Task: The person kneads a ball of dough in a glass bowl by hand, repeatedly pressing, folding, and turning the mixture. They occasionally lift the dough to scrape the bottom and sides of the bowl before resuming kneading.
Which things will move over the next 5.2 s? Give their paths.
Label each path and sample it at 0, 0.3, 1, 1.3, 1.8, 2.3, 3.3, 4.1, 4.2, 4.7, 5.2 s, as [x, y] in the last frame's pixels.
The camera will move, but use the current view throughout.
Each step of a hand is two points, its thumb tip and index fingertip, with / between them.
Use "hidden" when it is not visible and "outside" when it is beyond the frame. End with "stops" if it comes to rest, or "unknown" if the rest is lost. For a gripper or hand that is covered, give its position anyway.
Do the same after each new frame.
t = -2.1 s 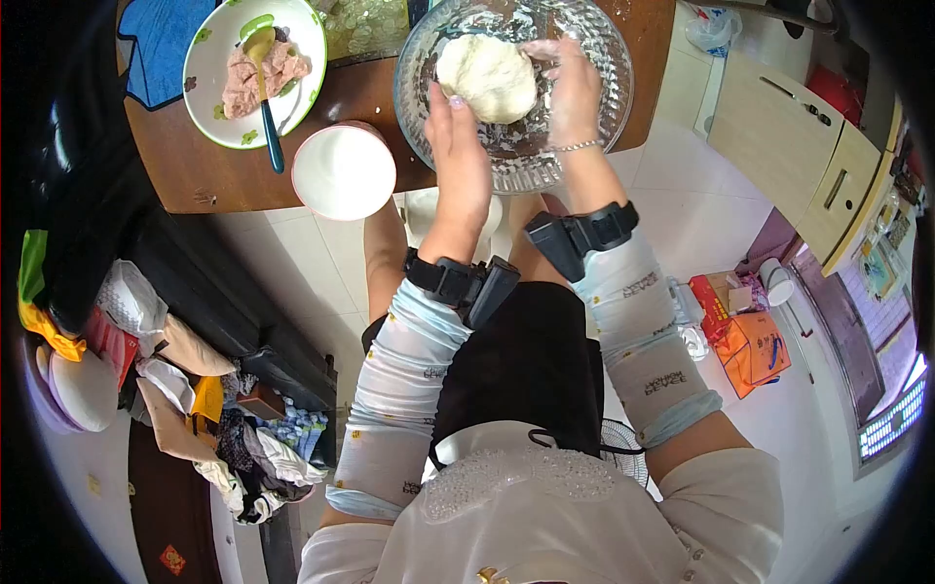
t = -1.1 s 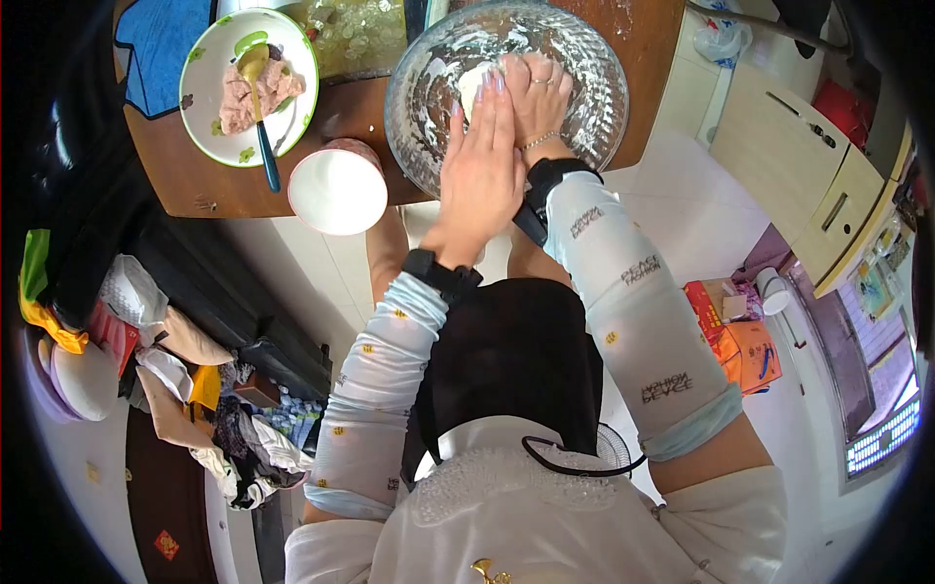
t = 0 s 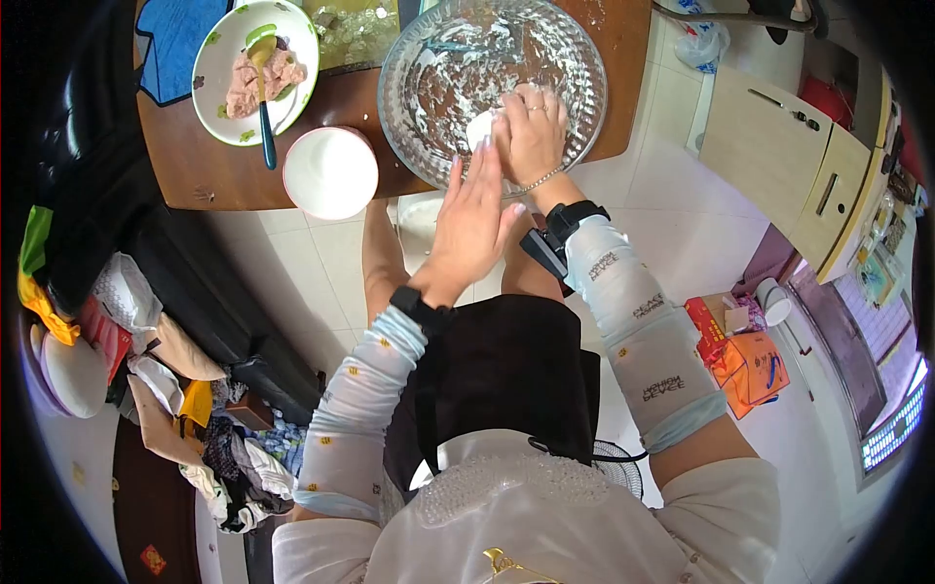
ball of white dough: [494, 130] [487, 112] [482, 84] [492, 86] [470, 98] [462, 113] [470, 100] [474, 93] [473, 88] [465, 95] [509, 106]
left hand: [518, 208]/[490, 146] [517, 163]/[466, 105] [496, 161]/[481, 107] [469, 141]/[459, 88] [461, 156]/[437, 112] [427, 164]/[417, 90] [434, 196]/[442, 163] [438, 217]/[446, 189] [435, 220]/[443, 192] [435, 223]/[438, 196] [440, 222]/[446, 197]
right hand: [491, 114]/[504, 100] [474, 76]/[499, 47] [478, 23]/[483, 18] [523, 46]/[546, 45] [489, 68]/[483, 63] [437, 94]/[448, 70] [505, 62]/[497, 52] [447, 118]/[487, 64] [445, 100]/[488, 47] [424, 85]/[426, 56] [492, 104]/[518, 56]

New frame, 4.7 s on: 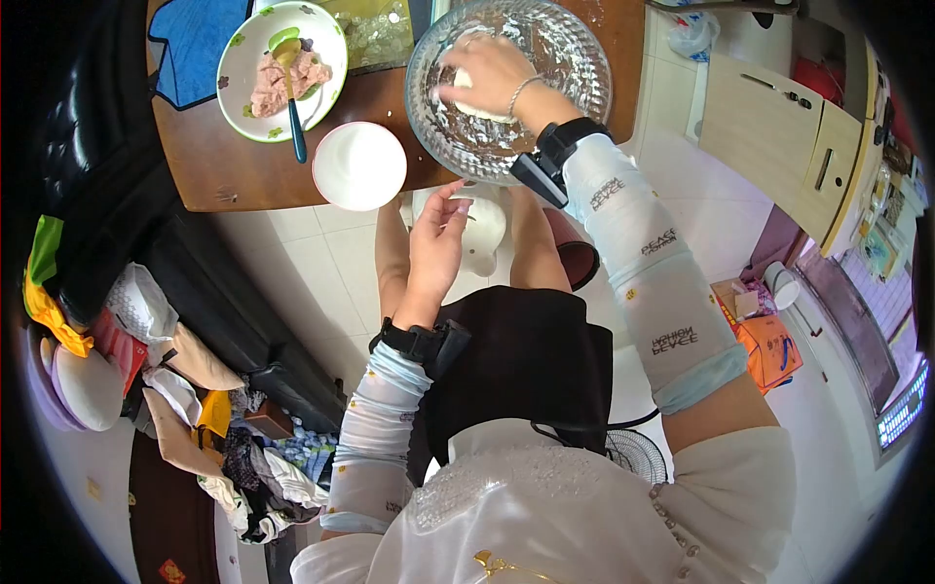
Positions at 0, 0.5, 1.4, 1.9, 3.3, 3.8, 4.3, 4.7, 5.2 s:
ball of white dough: [484, 91] [526, 99] [475, 84] [480, 87] [496, 98] [502, 109] [536, 113] [500, 121] [487, 131]
left hand: [463, 209]/[463, 184] [466, 208]/[471, 186] [443, 173]/[448, 155] [465, 202]/[457, 180] [492, 209]/[472, 155] [496, 223]/[489, 173] [539, 201]/[543, 163] [555, 194]/[551, 165] [458, 210]/[448, 188]
right hand: [445, 83]/[445, 56] [510, 96]/[531, 53] [459, 79]/[467, 73] [474, 69]/[478, 57] [461, 71]/[458, 47] [487, 132]/[472, 97] [529, 98]/[539, 76] [499, 82]/[518, 95] [465, 125]/[481, 113]

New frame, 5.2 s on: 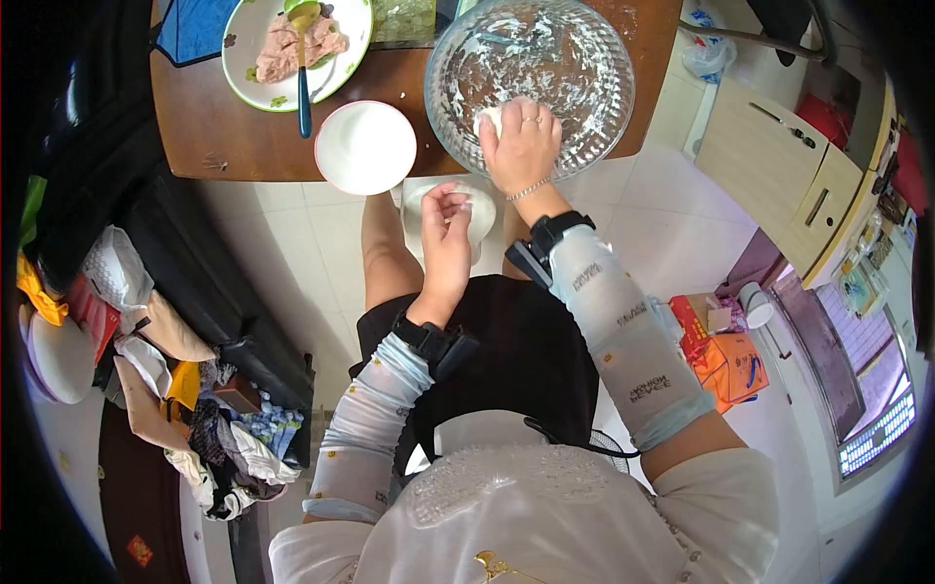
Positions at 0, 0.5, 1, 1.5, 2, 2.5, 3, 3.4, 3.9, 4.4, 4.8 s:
ball of white dough: [504, 128] [503, 106] [575, 108] [539, 112] [534, 104] [536, 96] [537, 114] [536, 89] [555, 96] [559, 106] [526, 89]
left hand: [464, 206]/[454, 180] [464, 164]/[474, 167] [483, 193]/[443, 154] [521, 108]/[518, 93] [527, 53]/[497, 56] [559, 86]/[544, 67] [570, 128]/[570, 76] [586, 98]/[584, 63] [539, 61]/[522, 34] [553, 106]/[532, 83] [551, 37]/[536, 49]
right hand: [483, 119]/[501, 109] [487, 79]/[494, 65] [603, 67]/[581, 65] [607, 78]/[594, 74] [604, 84]/[634, 64] [611, 83]/[619, 75] stops

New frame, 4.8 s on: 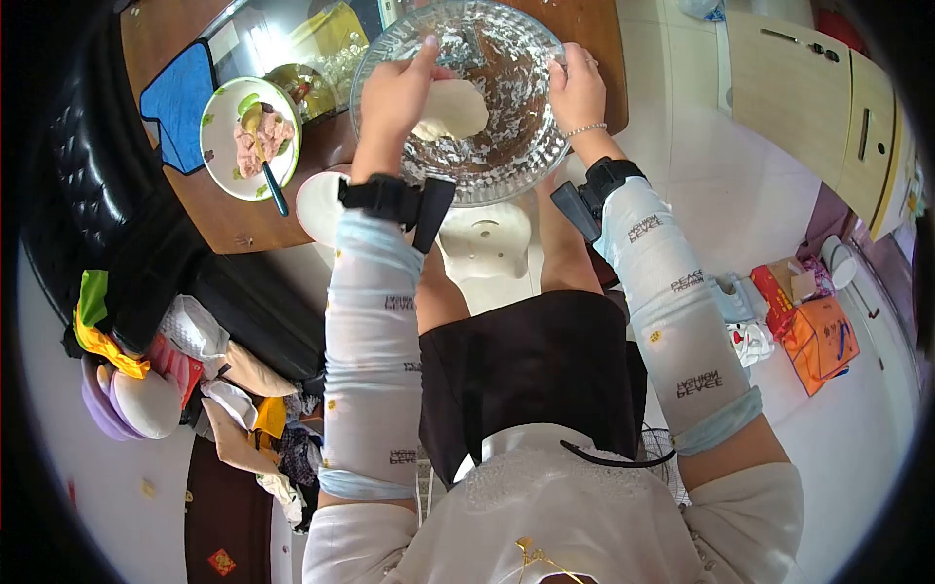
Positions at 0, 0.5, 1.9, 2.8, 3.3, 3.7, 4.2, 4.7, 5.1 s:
ball of white dough: [449, 109] [488, 123] [484, 80] [470, 146] [459, 98] [484, 108] [470, 84] [480, 96] [448, 116]
left hand: [442, 50]/[448, 65] [522, 109]/[507, 100] [527, 89]/[511, 57] [497, 162]/[459, 108] [461, 77]/[451, 62] [519, 101]/[499, 95] [512, 86]/[493, 53] [505, 63]/[485, 48] [489, 99]/[463, 98]

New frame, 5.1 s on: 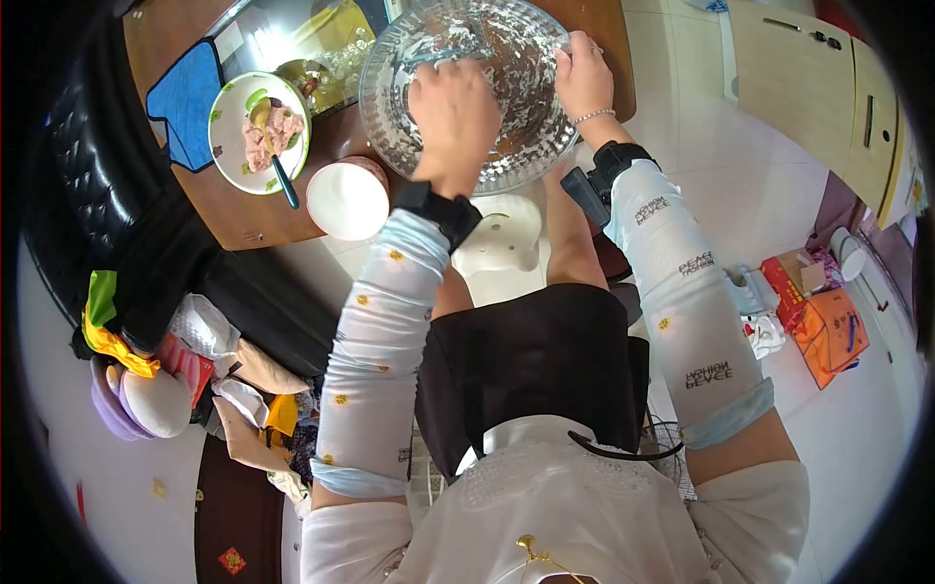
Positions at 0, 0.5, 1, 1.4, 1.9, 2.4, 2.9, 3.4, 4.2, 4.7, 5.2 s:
ball of white dough: [457, 105] [460, 110] [470, 81] [467, 78] [480, 90] [481, 96] [498, 98] [474, 84] [475, 82] [485, 105] [468, 113]
left hand: [497, 87]/[472, 87] [514, 95]/[495, 57] [523, 74]/[509, 42] [527, 75]/[518, 41] [517, 50]/[512, 21] [450, 36]/[468, 63] [507, 66]/[449, 44] [513, 57]/[485, 31] [519, 55]/[493, 27] [535, 48]/[501, 64] [497, 99]/[481, 47]

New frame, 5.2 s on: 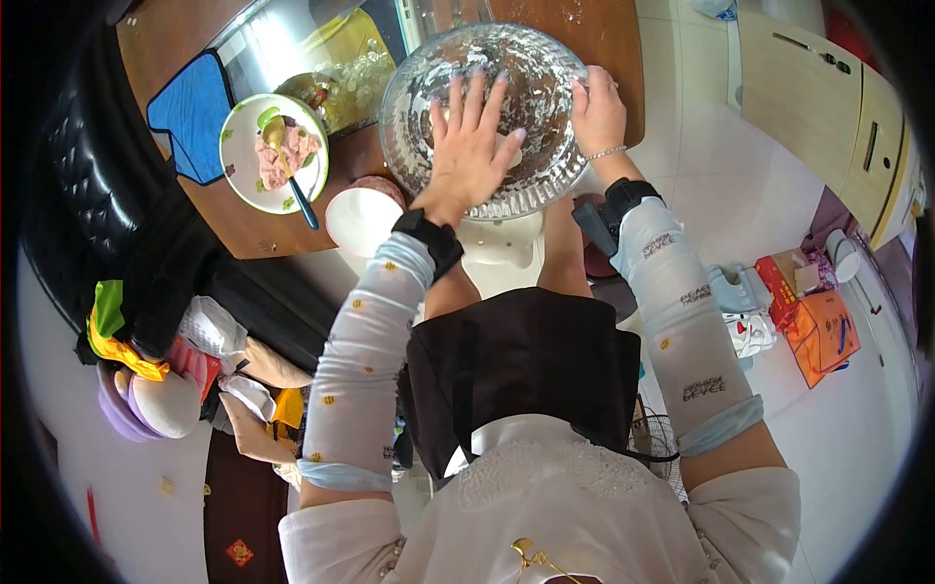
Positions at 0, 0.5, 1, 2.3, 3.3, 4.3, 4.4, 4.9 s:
ball of white dough: [488, 146] [475, 115] [472, 102] [448, 106] hidden [482, 107] [486, 111] [491, 121]
left hand: [516, 132]/[502, 79] [526, 117]/[539, 66] [532, 114]/[545, 65] [424, 107]/[440, 94] [542, 133]/[535, 109] [536, 107]/[529, 70] [538, 105]/[529, 68] [457, 78]/[461, 44]
right hand: [575, 82]/[583, 72] [574, 84]/[579, 75] [573, 85]/[576, 74] [448, 72]/[461, 67] [578, 86]/[586, 66] [565, 95]/[584, 72] [564, 94]/[585, 67] [517, 126]/[538, 85]

